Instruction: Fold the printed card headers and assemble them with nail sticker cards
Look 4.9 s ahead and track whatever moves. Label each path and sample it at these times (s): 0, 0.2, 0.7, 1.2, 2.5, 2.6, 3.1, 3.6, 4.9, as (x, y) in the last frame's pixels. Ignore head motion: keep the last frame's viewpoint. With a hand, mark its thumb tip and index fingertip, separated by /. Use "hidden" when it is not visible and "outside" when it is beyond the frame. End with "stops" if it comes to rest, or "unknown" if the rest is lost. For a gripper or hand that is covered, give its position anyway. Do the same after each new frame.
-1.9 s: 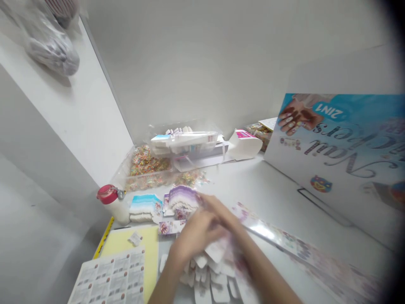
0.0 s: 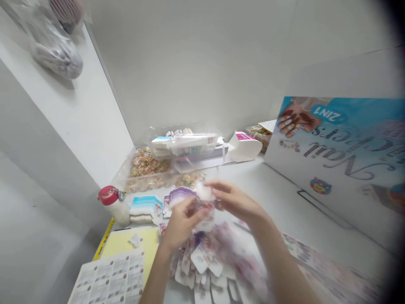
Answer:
purple printed card header: (204, 208) (204, 214) (201, 217) (197, 215) hidden hidden hidden hidden hidden
purple printed card header: hidden hidden hidden hidden (201, 181) (192, 188) (186, 201) (197, 212) (201, 220)
left hand: (209, 210)/(209, 205) (211, 211)/(210, 209) (205, 210)/(202, 203) (202, 207)/(193, 193) (189, 201)/(193, 204) (189, 199)/(192, 195) (185, 198)/(192, 201) (204, 208)/(202, 210) (208, 215)/(201, 198)
right hand: (210, 192)/(204, 188) (208, 201)/(203, 187) (204, 195)/(207, 206) (196, 197)/(202, 203) (209, 189)/(206, 177) (202, 192)/(201, 179) (192, 199)/(184, 190) (202, 193)/(208, 209) (203, 203)/(211, 208)

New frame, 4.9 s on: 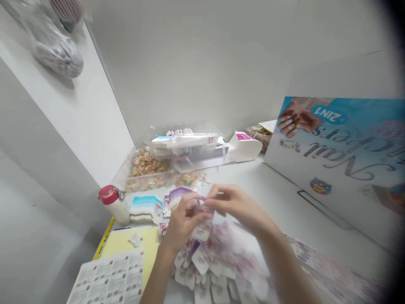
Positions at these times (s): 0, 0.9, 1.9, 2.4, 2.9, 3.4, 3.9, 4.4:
purple printed card header: (202, 220) (194, 231) hidden hidden hidden hidden hidden hidden
long nail sticker strip: hidden (301, 253) (261, 195) (218, 207) (198, 230) (200, 243) (191, 243) (191, 183)
left hand: (209, 215)/(201, 198) (196, 220)/(194, 225) (234, 229)/(213, 190) (215, 208)/(217, 215) (186, 196)/(184, 189) (191, 205)/(187, 212) (182, 199)/(186, 197) (194, 200)/(194, 193)
right hand: (204, 202)/(212, 208) (243, 219)/(235, 208) (293, 175)/(291, 173) (252, 179)/(248, 170) unknown

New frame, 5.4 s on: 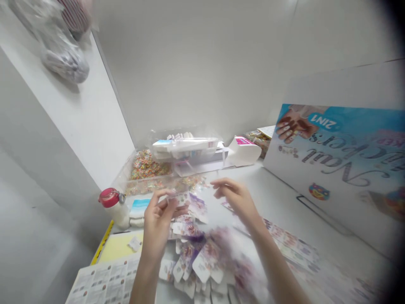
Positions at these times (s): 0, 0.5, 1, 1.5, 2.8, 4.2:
long nail sticker strip: (177, 199) (177, 197) (178, 198) (197, 203) (204, 200) hidden
left hand: (177, 200)/(173, 196) (181, 201)/(177, 197) (181, 197)/(176, 189) (198, 201)/(196, 193) (204, 219)/(196, 209) (205, 215)/(203, 203)
right hand: (223, 189)/(211, 185) (210, 185)/(211, 183) (217, 181)/(212, 182) (206, 198)/(199, 194) (216, 195)/(211, 191) (208, 206)/(205, 209)

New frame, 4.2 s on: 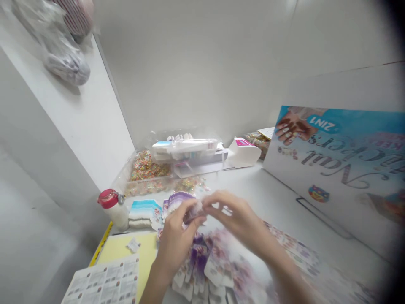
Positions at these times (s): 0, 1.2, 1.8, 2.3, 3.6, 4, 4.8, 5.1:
purple printed card header: (193, 213) (191, 215) (240, 191) (247, 184) stops
long nail sticker strip: hidden hidden (300, 250) (290, 232) (197, 229) (197, 253) (184, 187) (201, 243)
left hand: (202, 216)/(201, 204) (203, 220)/(195, 205) (202, 217)/(189, 192) (203, 219)/(194, 195) (195, 214)/(190, 205) (192, 209)/(193, 207) (192, 204)/(188, 198) (191, 214)/(188, 209)
right hand: (205, 208)/(202, 210) (203, 211)/(206, 218) (241, 191)/(240, 190) (252, 204)/(253, 203) (209, 209)/(211, 220) (199, 209)/(195, 208) (198, 204)/(195, 198) (209, 205)/(192, 207)

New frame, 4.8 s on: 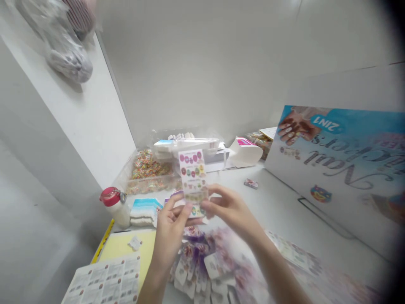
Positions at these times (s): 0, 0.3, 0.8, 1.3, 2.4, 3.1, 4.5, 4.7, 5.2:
long nail sticker strip: (194, 184) (213, 240) (179, 200) (170, 198) (223, 190) hidden (244, 189) hidden hidden
purple printed card header: hidden hidden hidden hidden hidden (200, 211) (215, 206) (217, 206) (216, 210)
left hand: (195, 203)/(191, 197) (194, 213)/(192, 207) (184, 201)/(180, 196) (183, 195)/(185, 194) (230, 278)/(224, 250) (213, 217)/(200, 200) (220, 214)/(218, 193) (225, 213)/(219, 195) (224, 211)/(213, 197)
right hand: (202, 203)/(198, 197) (212, 203)/(195, 206) (214, 193)/(208, 188) (204, 189)/(205, 187) (225, 183)/(223, 184) (231, 188)/(227, 189) (228, 190)/(229, 192) (228, 192)/(233, 196) (226, 201)/(220, 211)

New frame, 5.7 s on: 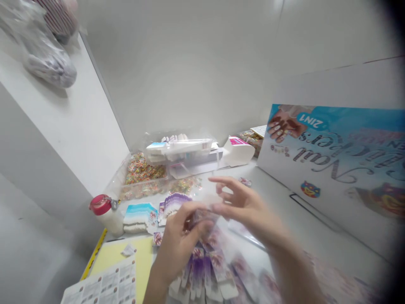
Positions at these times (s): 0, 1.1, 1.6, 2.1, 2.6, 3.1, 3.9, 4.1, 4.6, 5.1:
purple printed card header: (202, 220) (201, 205) (232, 186) stops
long nail sticker strip: hidden (300, 261) (310, 262) (273, 241) (217, 211) (201, 221) (222, 245) (192, 186) (187, 194) (171, 189)
left hand: (210, 221)/(206, 210) (207, 213)/(197, 190) (203, 215)/(189, 187) (204, 215)/(198, 195) (218, 210)/(223, 213) (196, 207)/(191, 196) (193, 212)/(195, 210) (193, 205)/(190, 196) (193, 207)/(192, 203) (180, 196)/(176, 195)
right hand: (213, 205)/(207, 184) (212, 199)/(208, 198) (243, 217)/(246, 213) unknown

